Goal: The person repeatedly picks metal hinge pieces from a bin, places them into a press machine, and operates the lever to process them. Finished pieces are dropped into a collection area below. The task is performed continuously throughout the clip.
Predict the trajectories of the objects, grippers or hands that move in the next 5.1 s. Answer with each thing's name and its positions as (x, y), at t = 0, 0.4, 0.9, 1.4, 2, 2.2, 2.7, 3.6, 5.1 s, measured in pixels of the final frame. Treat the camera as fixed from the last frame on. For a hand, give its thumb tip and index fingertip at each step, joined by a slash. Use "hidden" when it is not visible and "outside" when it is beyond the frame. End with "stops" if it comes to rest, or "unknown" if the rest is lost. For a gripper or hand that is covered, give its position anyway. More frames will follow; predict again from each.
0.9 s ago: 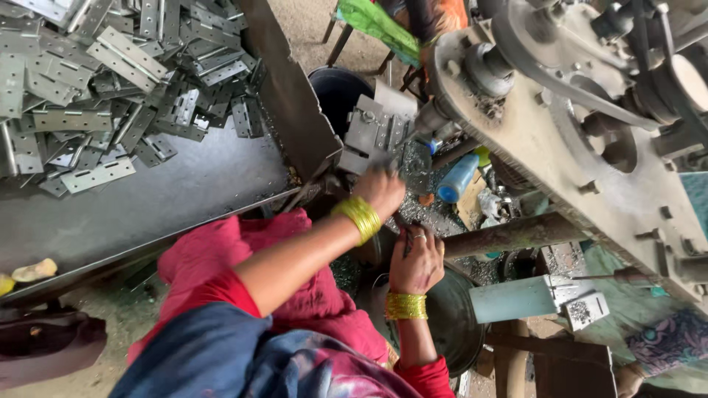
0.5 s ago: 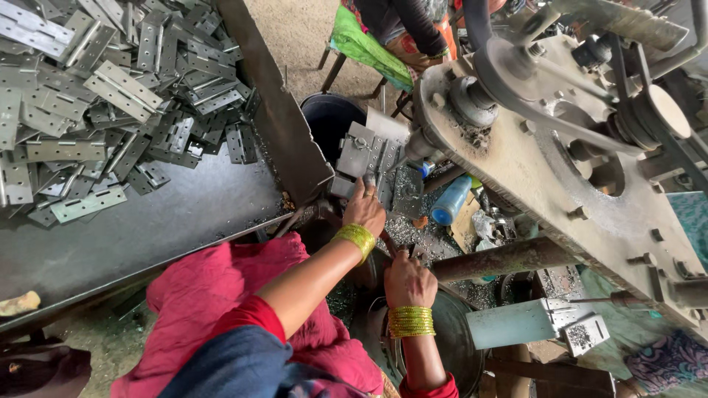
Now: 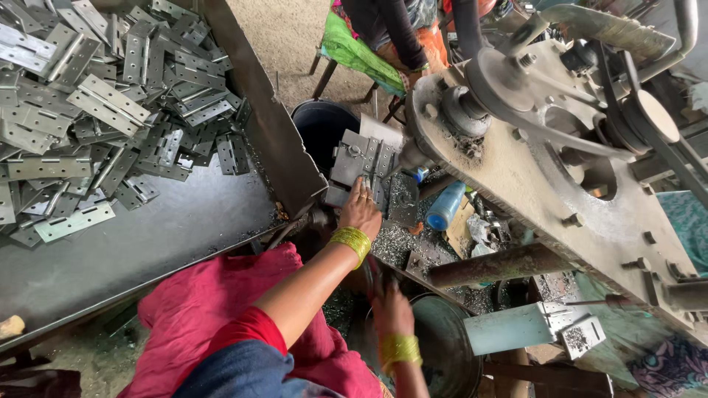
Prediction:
dark red press lever: (374, 276) (381, 264) (380, 266) (376, 274) (384, 260) (387, 261) (386, 254) (372, 285) (377, 277)
steel hinge: (376, 165) (375, 159) (376, 150) (376, 145) hidden hidden hidden hidden hidden
steel hinge: hidden hidden hidden hidden hidden hidden (364, 204) (371, 182) (373, 168)
left hand: (375, 216)/(365, 210) (374, 209)/(368, 199) (371, 192)/(368, 186) (372, 194)/(371, 181) (364, 228)/(369, 215) (399, 199)/(415, 187) (364, 236)/(355, 227) (377, 209)/(369, 202) (368, 204)/(366, 194)
right hand: (374, 296)/(388, 287) (381, 284)/(395, 283) (381, 288)/(395, 288) (376, 289)/(385, 294) (390, 277)/(402, 268) (394, 266)/(401, 266) (389, 262)/(398, 264) (369, 305)/(384, 300) (373, 293)/(383, 292)

